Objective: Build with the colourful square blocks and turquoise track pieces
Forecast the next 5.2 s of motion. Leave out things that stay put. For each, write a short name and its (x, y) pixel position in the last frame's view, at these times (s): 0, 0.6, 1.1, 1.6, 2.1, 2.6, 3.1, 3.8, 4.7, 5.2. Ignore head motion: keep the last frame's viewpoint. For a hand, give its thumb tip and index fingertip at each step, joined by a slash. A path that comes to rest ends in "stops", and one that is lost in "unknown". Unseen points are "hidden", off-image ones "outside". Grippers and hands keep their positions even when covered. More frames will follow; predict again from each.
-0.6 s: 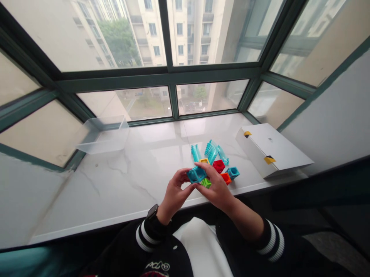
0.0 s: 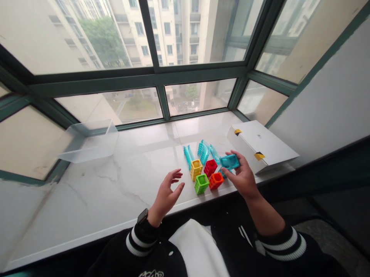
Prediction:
blue square block: (230, 162) (233, 166) (230, 167) (229, 167) (229, 167) (229, 167) (228, 167) (229, 167) (225, 169) (225, 169)
left hand: (182, 183)/(181, 170) (169, 202)/(167, 189) (170, 204)/(169, 191) (170, 203)/(168, 190) (170, 203)/(169, 190) (170, 203)/(169, 190) (170, 203)/(169, 190) (170, 203)/(169, 190) (170, 201)/(169, 190) (171, 200)/(171, 188)
right hand: (223, 168)/(231, 152) (228, 171)/(233, 158) (225, 171)/(229, 159) (225, 172)/(228, 160) (225, 171)/(228, 161) (224, 172)/(227, 162) (223, 172)/(227, 161) (223, 173)/(230, 158) (189, 196)/(179, 195) (179, 201)/(170, 193)

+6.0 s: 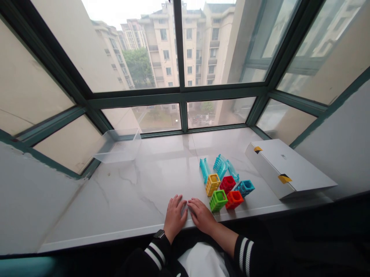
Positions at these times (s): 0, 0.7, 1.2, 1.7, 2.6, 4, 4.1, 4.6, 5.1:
green square block: (218, 201) (218, 201) (216, 203) (197, 200) (187, 199) (188, 197) (188, 194) (188, 187) (188, 187)
green square block: hidden hidden hidden (190, 202) (180, 199) (175, 187) (176, 185) (176, 181) (176, 181)
left hand: (185, 209)/(187, 202) (190, 199)/(190, 196) (200, 192)/(198, 187) (193, 208)/(191, 194) (183, 202)/(183, 191) (169, 196)/(173, 184) (170, 194)/(174, 182) (167, 197)/(164, 185) (192, 201)/(190, 189)
right hand: (194, 214)/(186, 204) (226, 194)/(220, 189) (221, 202)/(211, 191) (206, 203)/(201, 189) (190, 203)/(190, 194) (193, 204)/(189, 191) (193, 200)/(189, 188) (192, 206)/(190, 195) (204, 189)/(202, 180)

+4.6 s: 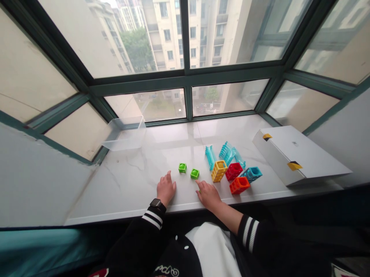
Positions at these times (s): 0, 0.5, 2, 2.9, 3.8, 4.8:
yellow square block: (219, 171) (219, 171) (197, 183) (204, 177) (199, 180) (175, 195)
yellow square block: hidden hidden hidden (214, 181) (209, 185) (206, 178)
left hand: (174, 182)/(171, 171) (198, 186)/(196, 175) (193, 187)/(191, 177) (189, 185)/(186, 171) (178, 171)/(176, 161) (175, 200)/(176, 189)
right hand: (198, 191)/(196, 181) (211, 174)/(209, 166) (201, 187)/(198, 178) (205, 182)/(205, 173) (201, 186)/(200, 176) (204, 180)/(203, 172)

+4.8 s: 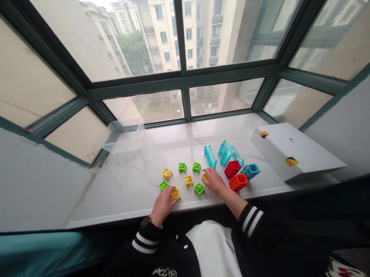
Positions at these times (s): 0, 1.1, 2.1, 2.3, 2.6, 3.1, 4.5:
orange square block: (239, 182) (216, 178) (197, 173) (195, 174) stops
red square block: (232, 169) (232, 169) (232, 169) (232, 169) (232, 169) (232, 169) (199, 180)
left hand: (175, 199)/(176, 188) (193, 190)/(191, 175) (177, 176)/(176, 169) (177, 177)/(178, 169) (177, 178)/(178, 171) (187, 188)/(187, 183) (190, 189)/(192, 177)
right hand: (203, 179)/(202, 171) (225, 181)/(216, 172) (199, 176)/(195, 165) (199, 179)/(193, 168) (200, 178)/(194, 169) (200, 177)/(195, 171) (205, 184)/(201, 174)

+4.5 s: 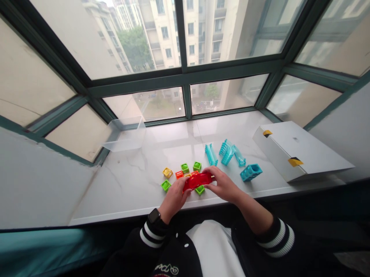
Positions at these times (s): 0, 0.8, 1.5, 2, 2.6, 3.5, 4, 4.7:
blue square block: (252, 172) (252, 172) (252, 172) (252, 172) (252, 172) (225, 175) (203, 179) (212, 178)
red square block: (199, 180) (196, 168) (203, 176) (195, 173) (194, 168) stops
red square block: hidden (174, 178) (176, 184) (184, 180) (182, 180) (179, 179) (175, 180) (175, 180)
left hand: (190, 189)/(192, 177) (167, 183)/(170, 173) (170, 179)/(172, 174) (183, 172)/(184, 163) (184, 177)/(188, 164) (183, 177)/(183, 166) (195, 187)/(195, 176) (196, 184)/(195, 176)
right hand: (205, 184)/(201, 174) (197, 172)/(196, 165) (203, 180)/(203, 173) (195, 175)/(194, 168) (205, 169)/(202, 161) (230, 176)/(228, 166) (204, 182)/(205, 177) (210, 181)/(211, 171)

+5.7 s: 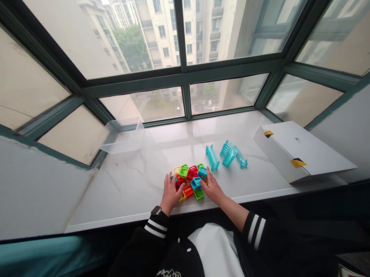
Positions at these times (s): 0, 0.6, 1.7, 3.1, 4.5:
blue square block: (202, 172) (178, 176) (175, 176) (169, 180) (169, 180)
blue square block: (196, 183) (177, 186) (171, 189) (155, 189) (152, 190)
blue square block: (172, 178) (154, 182) (146, 183) stops
green square block: (201, 167) (182, 170) (177, 175) stops
green square block: (184, 171) (161, 182) (153, 181) stops
green square block: (199, 194) (180, 197) (179, 197) (170, 199) (165, 195)
yellow square block: (182, 197) hidden hidden (148, 200) (146, 198)
yellow square block: (177, 171) (159, 175) (155, 174) stops
yellow square block: hidden (185, 183) hidden (181, 183) (176, 192)
orange square block: (188, 191) (169, 195) hidden hidden (155, 198)
red square block: (193, 171) (170, 179) (161, 181) stops
red square block: (179, 183) hidden (146, 192) stops
left hand: (182, 184)/(177, 174) (163, 186)/(161, 185) (174, 192)/(171, 186) (170, 202)/(173, 193) (200, 168)/(199, 165)
right hand: (200, 181)/(206, 167) (180, 186)/(184, 171) (184, 187)/(176, 176) (188, 182)/(186, 181) (214, 162)/(217, 154)

